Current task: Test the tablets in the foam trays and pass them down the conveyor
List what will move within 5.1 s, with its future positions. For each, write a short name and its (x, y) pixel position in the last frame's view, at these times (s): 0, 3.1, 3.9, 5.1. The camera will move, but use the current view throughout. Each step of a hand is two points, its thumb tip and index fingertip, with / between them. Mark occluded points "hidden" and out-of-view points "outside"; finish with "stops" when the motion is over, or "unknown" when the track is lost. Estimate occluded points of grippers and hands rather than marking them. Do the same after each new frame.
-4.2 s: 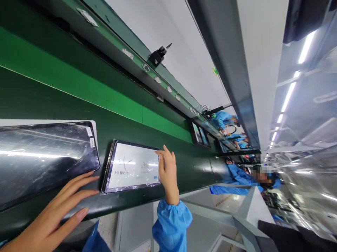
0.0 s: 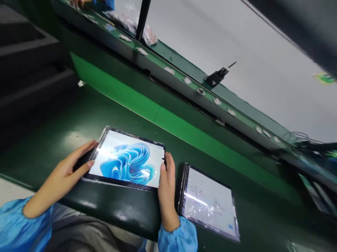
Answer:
black tablet with white backing sheet: (128, 160) (121, 161) (123, 160) (125, 159)
left hand: (93, 161)/(93, 142) (111, 128)/(114, 127) (110, 136)/(112, 128) (107, 137)/(111, 125)
right hand: (163, 163)/(167, 153) (171, 205)/(177, 192) (158, 169)/(171, 153) (156, 172)/(167, 154)

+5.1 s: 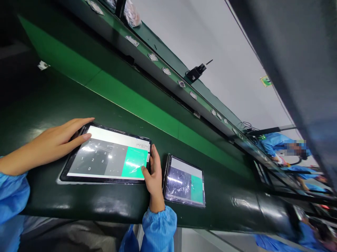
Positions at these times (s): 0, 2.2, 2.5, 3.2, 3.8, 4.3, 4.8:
black tablet with white backing sheet: (112, 155) hidden hidden (125, 162) (126, 159) (141, 144) (181, 117)
black tablet with marked plastic film: (185, 182) (166, 174) (171, 174) (173, 174) (173, 175) (165, 174) (151, 165)
right hand: (143, 164)/(153, 147) (196, 187)/(199, 175) (197, 182)/(198, 172) (197, 179)/(197, 171) (196, 179)/(196, 172) (195, 181)/(195, 173) (184, 182)/(188, 166)

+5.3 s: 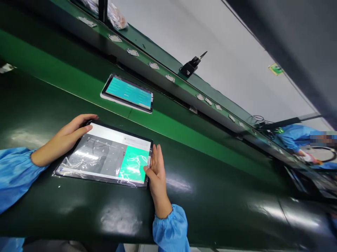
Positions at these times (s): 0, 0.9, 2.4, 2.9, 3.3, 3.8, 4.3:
left hand: (92, 125)/(96, 116) (94, 134)/(98, 116) (85, 148)/(84, 123) (92, 157)/(90, 128) (89, 154)/(92, 133) (85, 143)/(85, 124) (85, 144)/(85, 124)
right hand: (143, 165)/(155, 145) (145, 164)/(156, 144) (147, 160)/(155, 144) (138, 165)/(151, 145) (119, 184)/(117, 167) (143, 164)/(153, 149) (146, 162)/(154, 149)

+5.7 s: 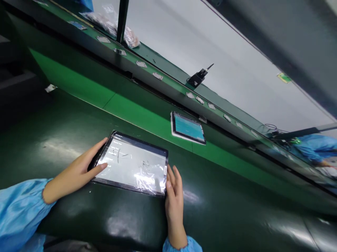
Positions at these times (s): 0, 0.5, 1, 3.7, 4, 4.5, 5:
black tablet with marked plastic film: (134, 164) (128, 161) (129, 162) (162, 115) stops
left hand: (105, 162)/(105, 139) (99, 182)/(103, 154) (101, 162)/(107, 141) unknown
right hand: (168, 181)/(173, 167) (152, 203)/(168, 188) (159, 201)/(170, 188) outside/(7, 16) unknown

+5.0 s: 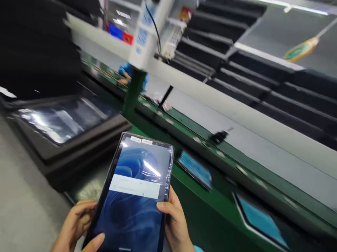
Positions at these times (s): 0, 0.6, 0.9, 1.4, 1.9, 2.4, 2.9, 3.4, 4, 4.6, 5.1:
black tablet with clear plastic film: (134, 193) (157, 228) (156, 226) (156, 226) (156, 226) (156, 228) (156, 227) (156, 226) stops
left hand: (96, 235)/(92, 197) outside/(150, 241) (133, 247)/(147, 227) outside outside (143, 201)/(140, 189) (146, 194)/(144, 183) (150, 204)/(146, 188) (148, 210)/(145, 190) (146, 209)/(145, 191) (143, 216)/(151, 209)
right hand: (157, 202)/(153, 176) (190, 214)/(185, 207) (185, 208)/(180, 206) (182, 211)/(179, 205) (182, 211)/(179, 205) (176, 219)/(178, 204) (174, 231)/(180, 205) (173, 229)/(180, 206) (169, 216)/(178, 199) (168, 213)/(179, 196) (172, 215)/(180, 198)

